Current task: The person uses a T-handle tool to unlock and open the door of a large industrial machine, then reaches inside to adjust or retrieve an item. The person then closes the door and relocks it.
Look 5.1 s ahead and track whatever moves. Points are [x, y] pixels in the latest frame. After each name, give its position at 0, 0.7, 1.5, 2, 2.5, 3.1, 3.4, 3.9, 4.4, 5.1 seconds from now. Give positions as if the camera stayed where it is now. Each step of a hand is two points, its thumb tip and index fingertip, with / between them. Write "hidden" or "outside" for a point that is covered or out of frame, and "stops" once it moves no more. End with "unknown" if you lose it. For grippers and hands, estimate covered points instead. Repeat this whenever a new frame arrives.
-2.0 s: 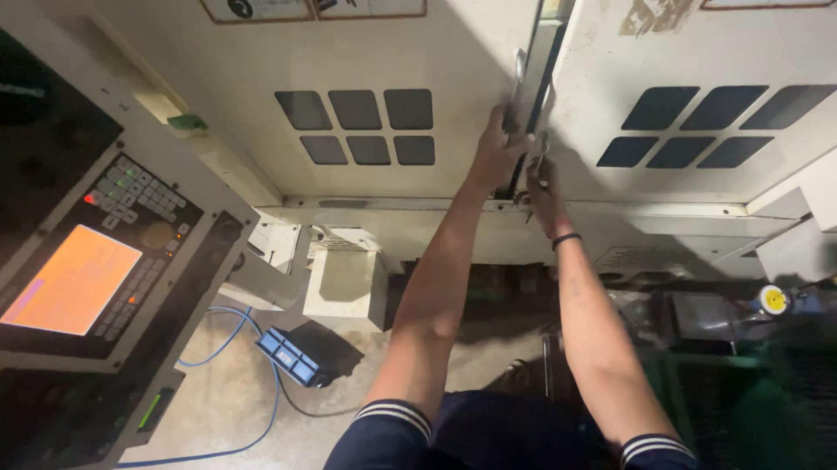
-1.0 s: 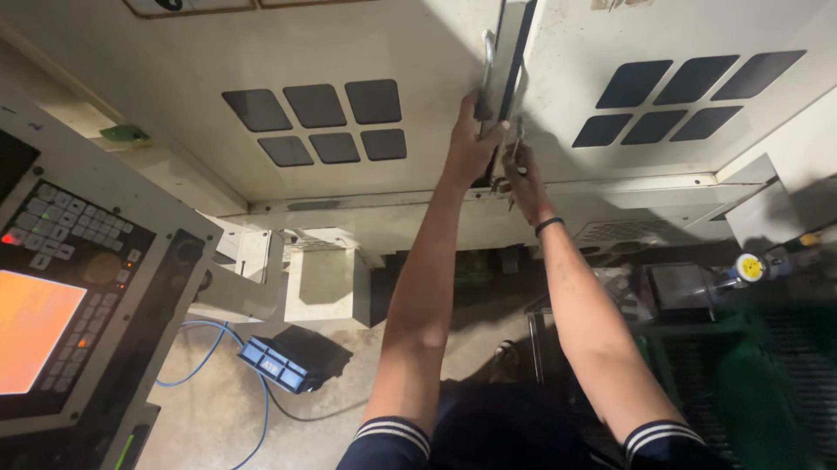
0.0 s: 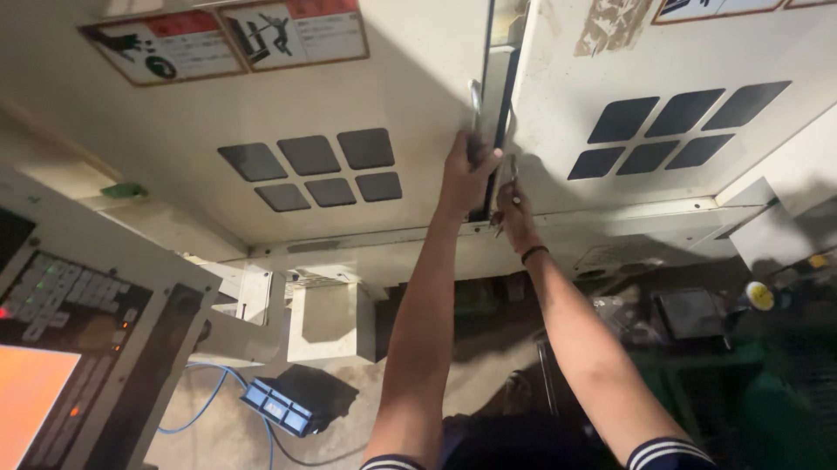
cream sliding machine door with tape residue and six windows: [666, 94] [670, 100] [640, 130] [668, 109] [665, 100] stops
right hand: [500, 182]/[495, 184] [495, 185]/[491, 195] [486, 197]/[498, 205] [486, 199]/[498, 204] [484, 196]/[497, 203] [483, 197]/[494, 202] [483, 197]/[493, 198] [484, 197]/[493, 197] [485, 197]/[496, 199] [486, 199]/[498, 201]

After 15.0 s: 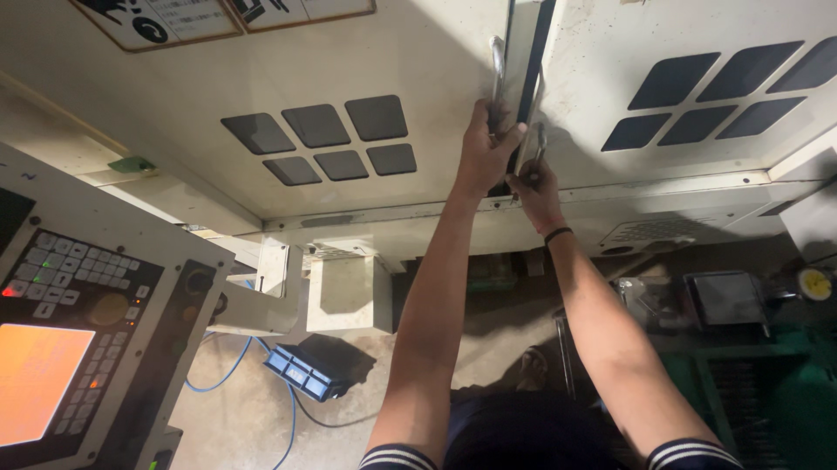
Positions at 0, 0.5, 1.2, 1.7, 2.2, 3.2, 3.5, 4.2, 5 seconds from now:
cream sliding machine door with warning labels and six windows: [339, 101] [338, 100] [310, 107] [245, 112] [201, 121] [194, 123] [195, 124] [193, 126] [261, 114]
cream sliding machine door with tape residue and six windows: [728, 51] [729, 51] [765, 50] [763, 49] [770, 51] [740, 79] [734, 82] [721, 91] [691, 89]
small metal T-handle tool: [514, 192] [515, 192] [539, 187] [581, 184] [582, 186] [578, 188] [577, 188] [576, 188] [550, 189]
left hand: [522, 125]/[506, 106] [523, 125]/[506, 105] [491, 133]/[477, 116] [424, 129]/[407, 124] [374, 134]/[356, 131] [363, 135]/[346, 134] [363, 135]/[346, 132] [359, 135]/[344, 134] [449, 129]/[425, 122]
right hand: [505, 173]/[518, 170] [505, 173]/[519, 169] [529, 173]/[545, 173] [579, 161]/[599, 164] [582, 162]/[603, 166] [578, 166]/[599, 166] [579, 168]/[600, 167] [577, 166]/[600, 166] [545, 174]/[559, 173]

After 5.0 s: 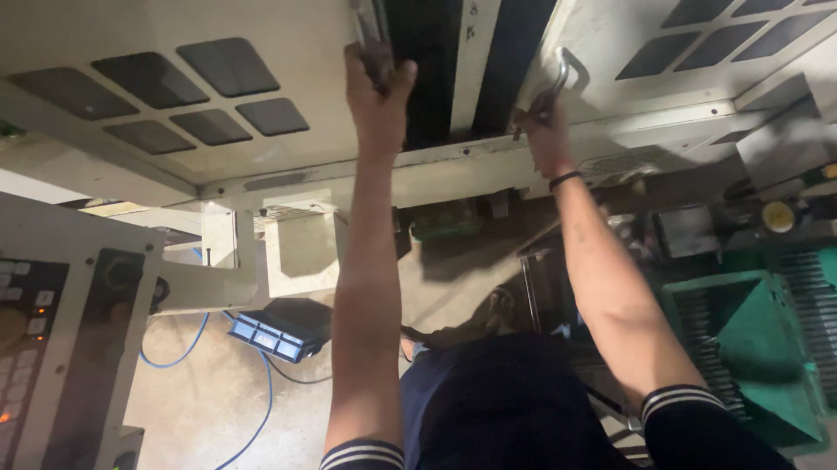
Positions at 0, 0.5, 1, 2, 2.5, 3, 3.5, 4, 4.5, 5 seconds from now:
cream sliding machine door with warning labels and six windows: [167, 50] [254, 29] [301, 13] [285, 21] [285, 26] [284, 31] [283, 31] [282, 28] [282, 23] [276, 30]
cream sliding machine door with tape residue and six windows: [670, 9] outside outside outside outside outside outside outside outside outside
small metal T-handle tool: [519, 129] [496, 134] hidden hidden hidden hidden hidden hidden hidden [488, 138]
left hand: [411, 64]/[382, 55] [501, 60]/[475, 32] [538, 53]/[516, 15] [522, 55]/[500, 21] [521, 57]/[501, 30] [520, 63]/[500, 35] [520, 65]/[499, 40] [523, 60]/[500, 29] [522, 57]/[494, 25] [508, 64]/[486, 34]
right hand: [514, 113]/[528, 111] [487, 116]/[506, 108] [479, 108]/[479, 89] [477, 112]/[476, 86] [481, 120]/[480, 92] [482, 123]/[481, 100] [479, 123]/[481, 98] [480, 120]/[480, 91] [477, 127]/[478, 93] [477, 126]/[485, 106]

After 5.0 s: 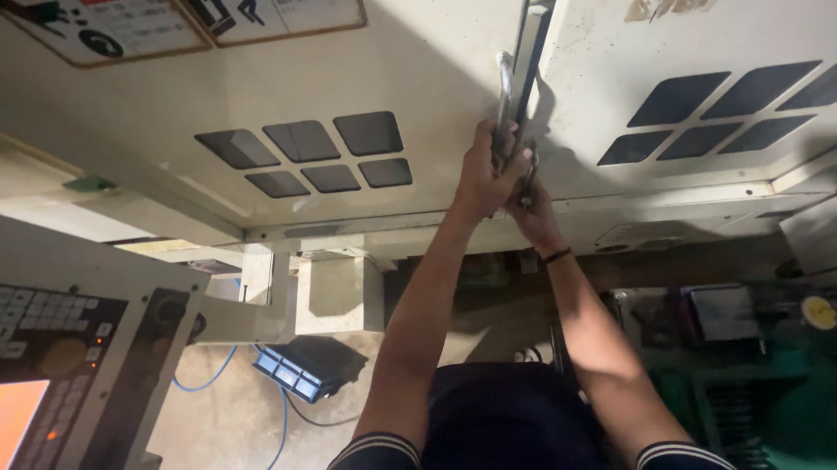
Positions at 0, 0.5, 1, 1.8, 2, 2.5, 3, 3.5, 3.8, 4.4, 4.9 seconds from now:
cream sliding machine door with tape residue and six windows: [738, 70] [758, 71] [763, 78] [736, 88] [731, 115] [754, 113] [762, 90] [764, 91] [764, 92] [762, 98] [764, 100]
small metal T-handle tool: [511, 209] [516, 210] [520, 212] [525, 206] [538, 203] [553, 200] [553, 201] [552, 202] [551, 202] [554, 201] [559, 203]
right hand: [501, 198]/[510, 179] [514, 197]/[521, 190] [519, 195]/[523, 180] [522, 189]/[529, 185] [538, 192]/[549, 185] [555, 193]/[562, 188] [552, 191]/[565, 178] [550, 190]/[563, 179] [549, 190]/[563, 182] [580, 171]/[574, 182] [579, 182]/[572, 187]

